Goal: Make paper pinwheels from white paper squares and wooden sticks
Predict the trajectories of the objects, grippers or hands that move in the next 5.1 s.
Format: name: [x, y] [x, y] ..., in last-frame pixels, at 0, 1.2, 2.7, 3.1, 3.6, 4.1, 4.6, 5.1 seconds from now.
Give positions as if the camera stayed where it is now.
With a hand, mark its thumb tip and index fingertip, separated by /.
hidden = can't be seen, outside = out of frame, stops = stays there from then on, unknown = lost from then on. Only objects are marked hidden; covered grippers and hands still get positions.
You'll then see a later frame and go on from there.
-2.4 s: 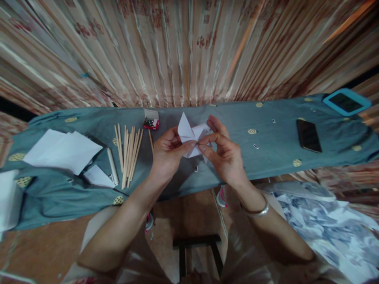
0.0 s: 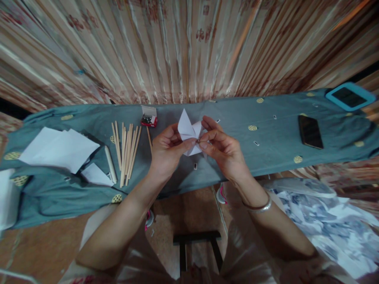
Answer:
white paper pinwheel: [191, 135] [192, 136] [187, 139] [185, 141] [185, 141] stops
small metal thumbtack: [198, 140] [199, 142] [192, 144] [189, 145] [188, 145] [187, 144] hidden hidden
left hand: [199, 141]/[189, 127] [200, 142]/[191, 126] [194, 145]/[185, 129] [192, 146]/[183, 131] [189, 146]/[181, 131] [188, 146]/[181, 133] [189, 148]/[183, 141] [189, 146]/[184, 142]
right hand: [200, 145]/[201, 144] [201, 145]/[202, 144] [191, 147]/[195, 138] [190, 147]/[197, 125] [194, 143]/[193, 137] [195, 141]/[193, 141] [187, 147]/[187, 139] [187, 147]/[191, 143]

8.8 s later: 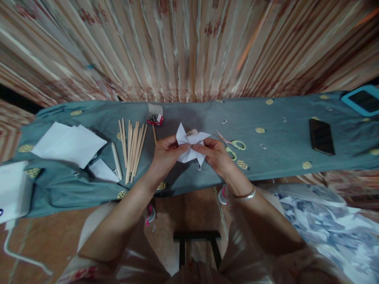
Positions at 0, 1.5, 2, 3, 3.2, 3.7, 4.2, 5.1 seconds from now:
white paper pinwheel: [191, 144] [197, 139] [187, 144] [196, 147] [196, 146] [195, 147] [195, 141] [195, 139]
wooden stick: [155, 136] [154, 153] [170, 162] [188, 159] [188, 160] [188, 160] [186, 158] [185, 172]
left hand: [194, 146]/[190, 142] [156, 146]/[155, 136] [182, 151]/[181, 150] [189, 160]/[187, 164] [190, 161]/[187, 165] [190, 161]/[186, 165] [190, 161]/[187, 161] [196, 165]/[193, 162]
right hand: [192, 147]/[192, 143] [202, 139]/[205, 139] [192, 147]/[191, 144] [203, 152]/[198, 147] [204, 151]/[200, 146] [204, 152]/[200, 146] [202, 142]/[202, 141] [198, 141]/[200, 140]

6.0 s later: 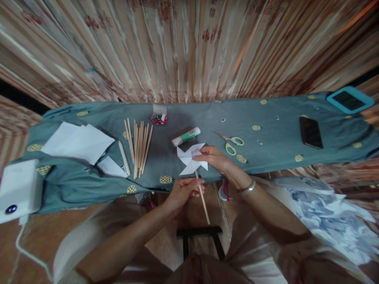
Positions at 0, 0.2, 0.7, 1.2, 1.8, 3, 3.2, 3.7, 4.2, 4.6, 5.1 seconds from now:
white paper pinwheel: [191, 158] [191, 162] [193, 166] [195, 165] [194, 165] [199, 142] [196, 129] [192, 116] [188, 111] [193, 111] [214, 128]
wooden stick: [200, 190] [200, 194] [202, 195] [202, 194] [203, 194] [204, 175] [203, 163] [201, 149] [198, 143] [200, 141] [209, 159]
small metal thumbtack: hidden hidden hidden hidden hidden [198, 142] [196, 129] [192, 115] [188, 110] [192, 110] [214, 127]
left hand: [205, 180]/[205, 183] [204, 183]/[204, 185] [206, 185]/[205, 188] [206, 186]/[205, 188] [207, 185]/[205, 188] [208, 164]/[208, 168] [208, 152]/[206, 156] [206, 138]/[204, 142] [202, 133]/[199, 136] [205, 140]/[201, 140] [215, 158]/[212, 158]
right hand: [191, 160]/[193, 158] [190, 163]/[193, 162] [195, 164]/[199, 163] [194, 165]/[200, 160] [195, 165]/[201, 159] unknown

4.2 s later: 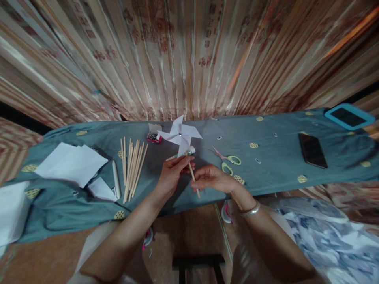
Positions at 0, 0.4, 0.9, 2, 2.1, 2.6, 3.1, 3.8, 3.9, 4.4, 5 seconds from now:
white paper pinwheel: [181, 135] [185, 134] [207, 150] [206, 150] [206, 149] [206, 149] [204, 148] [200, 145] [199, 144] [198, 144] [205, 149]
wooden stick: [191, 167] [193, 165] [203, 183] [201, 182] [201, 182] [201, 181] [200, 181] [197, 177] [197, 177] [196, 176] [200, 181]
small metal thumbtack: [180, 134] [185, 133] [207, 149] [208, 149] [208, 149] [207, 148] [205, 147] [200, 144] [199, 143] [199, 143] [206, 148]
left hand: [194, 158]/[192, 158] [197, 164]/[195, 162] [209, 183]/[207, 181] [207, 183]/[205, 181] [207, 182]/[205, 181] [206, 182]/[204, 180] [205, 181]/[203, 178] [202, 178]/[200, 175] [201, 177]/[200, 174] [202, 176]/[199, 174] [205, 182]/[203, 180]
right hand: [191, 186]/[194, 189] [194, 183]/[196, 186] [226, 139]/[219, 141] [216, 146]/[216, 144] [215, 146]/[216, 145] [214, 150]/[211, 146] [215, 147]/[213, 150] [212, 145]/[209, 153] [212, 145]/[209, 154] [215, 147]/[214, 149] [218, 142]/[220, 140]

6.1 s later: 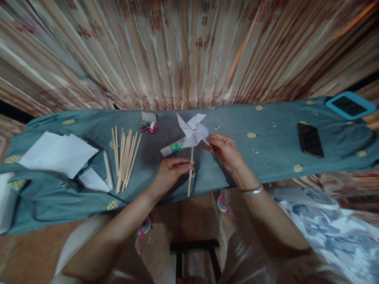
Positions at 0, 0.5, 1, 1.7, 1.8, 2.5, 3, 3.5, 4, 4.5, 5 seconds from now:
wooden stick: [191, 164] [191, 163] [192, 163] [193, 164] [192, 164] [196, 171] [194, 168] [193, 166] stops
left hand: [196, 166]/[194, 163] [196, 165]/[194, 162] [196, 165]/[195, 162] [197, 165]/[196, 164] [197, 164]/[195, 163] [201, 170]/[201, 168] [199, 168]/[198, 167] [198, 166]/[197, 165] stops
right hand: [205, 139]/[208, 142] [200, 143]/[204, 146] [197, 147]/[198, 149] [192, 150]/[195, 154] [192, 149]/[195, 154] [218, 129]/[218, 134] [211, 135]/[214, 140] [208, 138]/[211, 143] [204, 141]/[207, 147] [199, 145]/[201, 150] [195, 148]/[198, 152]

